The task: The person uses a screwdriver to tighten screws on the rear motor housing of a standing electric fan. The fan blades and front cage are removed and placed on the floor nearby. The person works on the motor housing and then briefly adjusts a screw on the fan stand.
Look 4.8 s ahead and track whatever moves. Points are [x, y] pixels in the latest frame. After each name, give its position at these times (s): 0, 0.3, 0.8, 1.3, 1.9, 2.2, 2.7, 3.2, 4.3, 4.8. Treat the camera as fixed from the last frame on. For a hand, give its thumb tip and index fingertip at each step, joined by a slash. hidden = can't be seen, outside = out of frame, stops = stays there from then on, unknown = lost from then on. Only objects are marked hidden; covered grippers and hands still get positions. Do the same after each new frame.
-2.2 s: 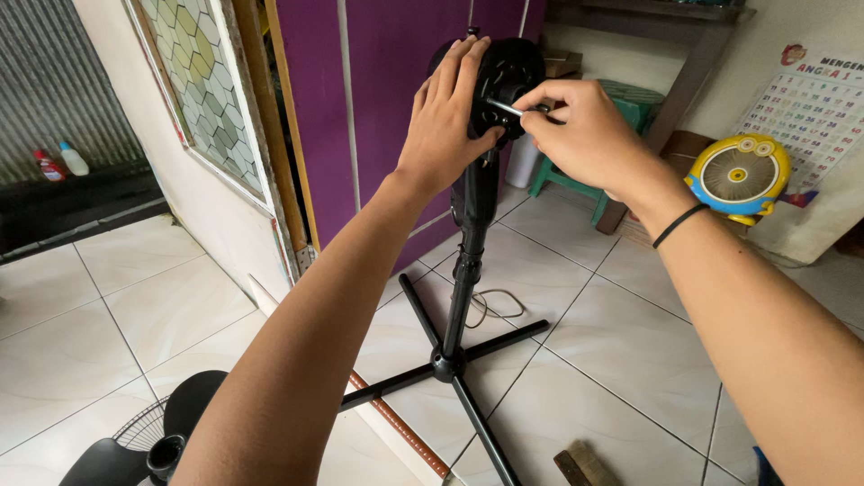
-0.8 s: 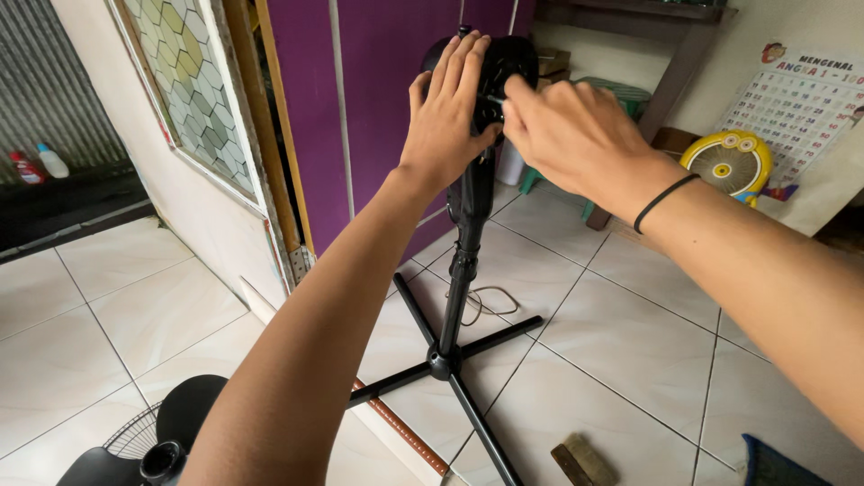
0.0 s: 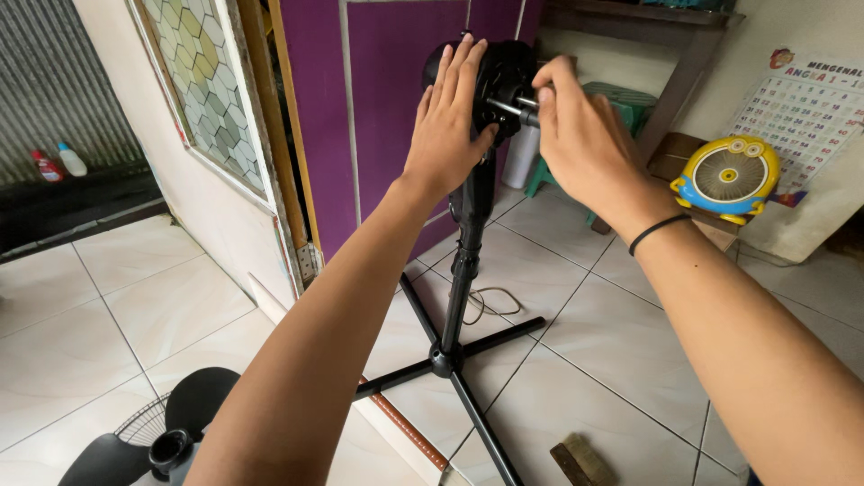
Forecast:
black-handled screwdriver: [531, 117] [533, 104] [541, 94] [545, 107] [541, 114] [547, 111] [547, 110] [549, 109] [533, 105] [540, 114]
left hand: [491, 130]/[481, 43] [497, 155]/[461, 79] [493, 152]/[465, 87] [494, 151]/[466, 85] [491, 150]/[466, 90] [495, 151]/[470, 89] [499, 153]/[468, 89] [501, 154]/[471, 84] [494, 156]/[460, 87] [505, 146]/[472, 91]
right hand: [539, 96]/[542, 87] [544, 77]/[556, 82] [560, 72]/[562, 83] [575, 88]/[553, 100] [563, 102]/[544, 99] [567, 106]/[550, 107] [575, 99]/[552, 106] [574, 99]/[554, 107] [550, 100]/[542, 97] [564, 115]/[542, 107]

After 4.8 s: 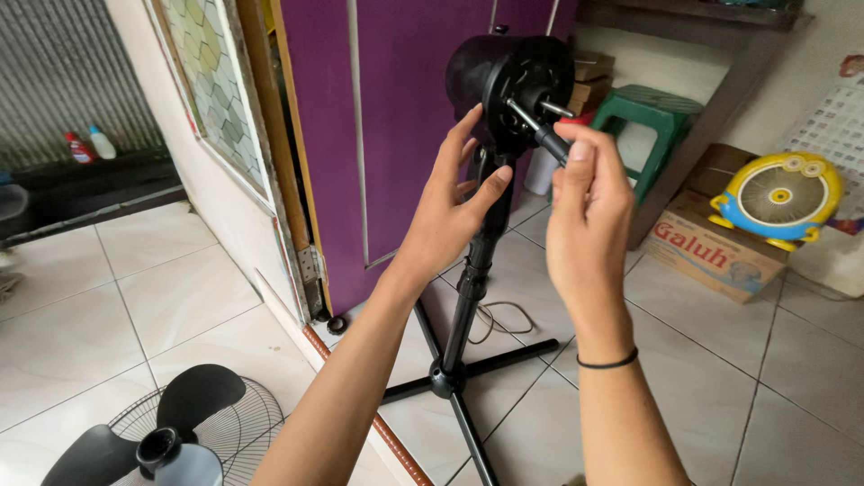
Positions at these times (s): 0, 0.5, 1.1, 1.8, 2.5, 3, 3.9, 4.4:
black-handled screwdriver: [549, 139] [568, 124] [551, 127] [548, 132] [548, 130] [549, 133] stops
left hand: [508, 171]/[477, 106] [504, 172]/[473, 107] [501, 191]/[464, 109] [494, 187]/[463, 113] [488, 179]/[464, 110] stops
right hand: [576, 142]/[553, 130] [587, 128]/[595, 100] [565, 125]/[573, 100] [572, 128]/[555, 127] [571, 129]/[563, 120] [575, 129]/[572, 113] [565, 132]/[556, 109] [566, 137]/[560, 119]

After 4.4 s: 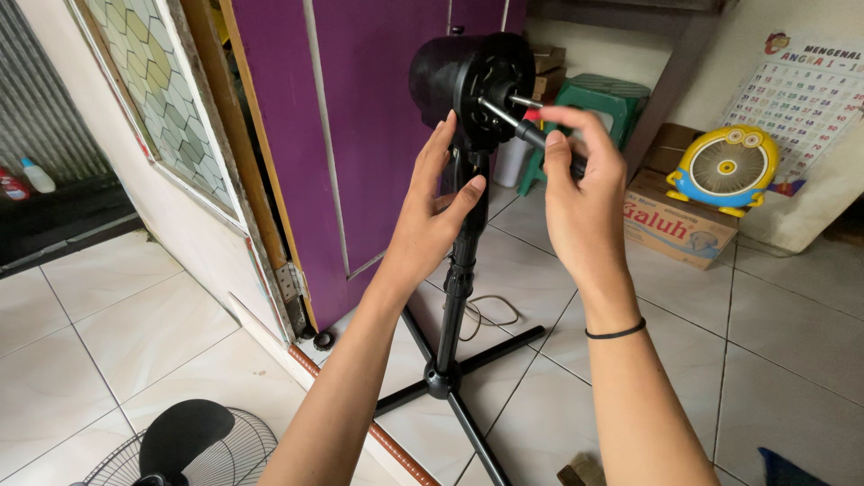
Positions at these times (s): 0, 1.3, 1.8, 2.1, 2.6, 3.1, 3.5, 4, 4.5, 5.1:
left hand: [481, 180]/[450, 112] [488, 185]/[451, 113] [493, 192]/[448, 115] [489, 187]/[452, 112] stops

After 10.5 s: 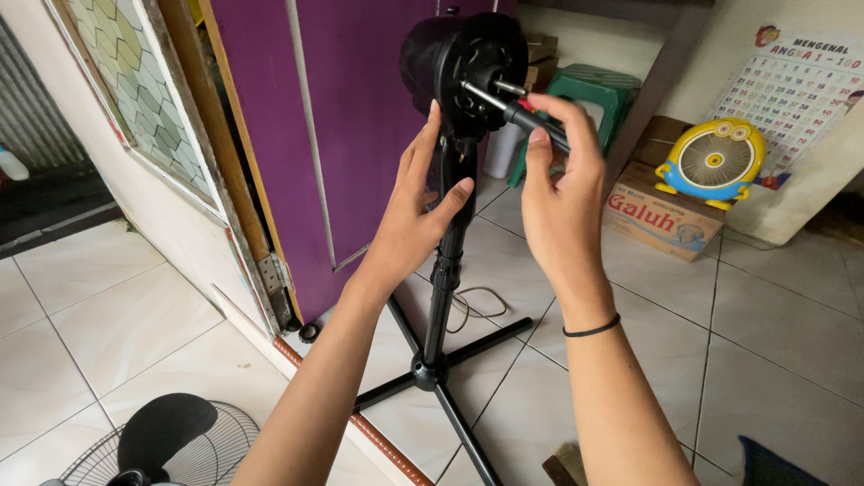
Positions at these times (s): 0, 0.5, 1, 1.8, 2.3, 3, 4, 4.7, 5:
right hand: [538, 133]/[532, 108] [536, 131]/[534, 101] [534, 129]/[532, 100] [526, 137]/[521, 119] [535, 128]/[524, 117] [543, 129]/[520, 127] [548, 122]/[524, 116] [540, 128]/[531, 112] [534, 137]/[534, 113]

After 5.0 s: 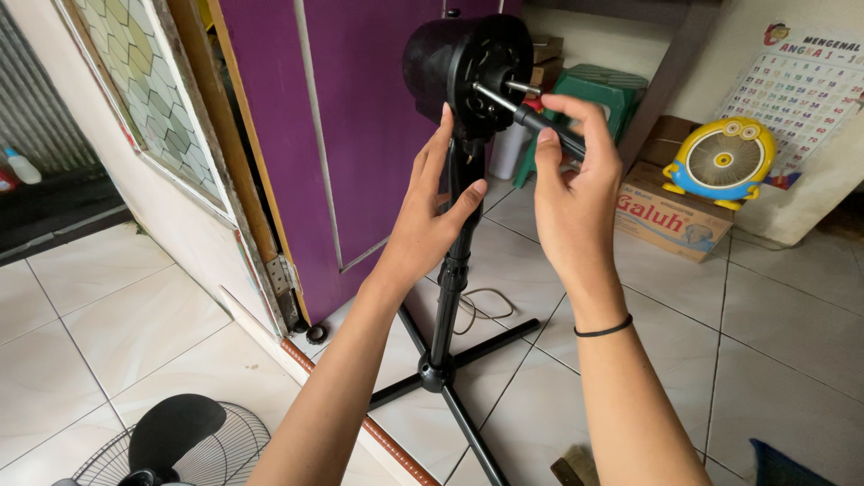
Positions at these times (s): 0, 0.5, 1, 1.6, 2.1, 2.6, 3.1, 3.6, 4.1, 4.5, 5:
black-handled screwdriver: [531, 120] [528, 121] [524, 116] [530, 97] [525, 96] [520, 104] [521, 110] [528, 109] [537, 121] [494, 182] [470, 216]
left hand: [486, 185]/[442, 106] [486, 184]/[441, 105] [483, 186]/[438, 105] [485, 188]/[437, 107] [487, 186]/[437, 107] [487, 186]/[439, 107] [487, 185]/[440, 107] [492, 188]/[437, 108] [489, 190]/[438, 105] [394, 203]/[356, 135] [339, 215]/[315, 148]
right hand: [547, 135]/[546, 111] [547, 135]/[540, 113] [542, 106]/[530, 105] [529, 98]/[534, 87] [520, 100]/[517, 71] [517, 117]/[500, 87] [507, 118]/[478, 88] [507, 112]/[483, 86] [528, 130]/[495, 91] [485, 190]/[456, 149] [465, 228]/[436, 190]

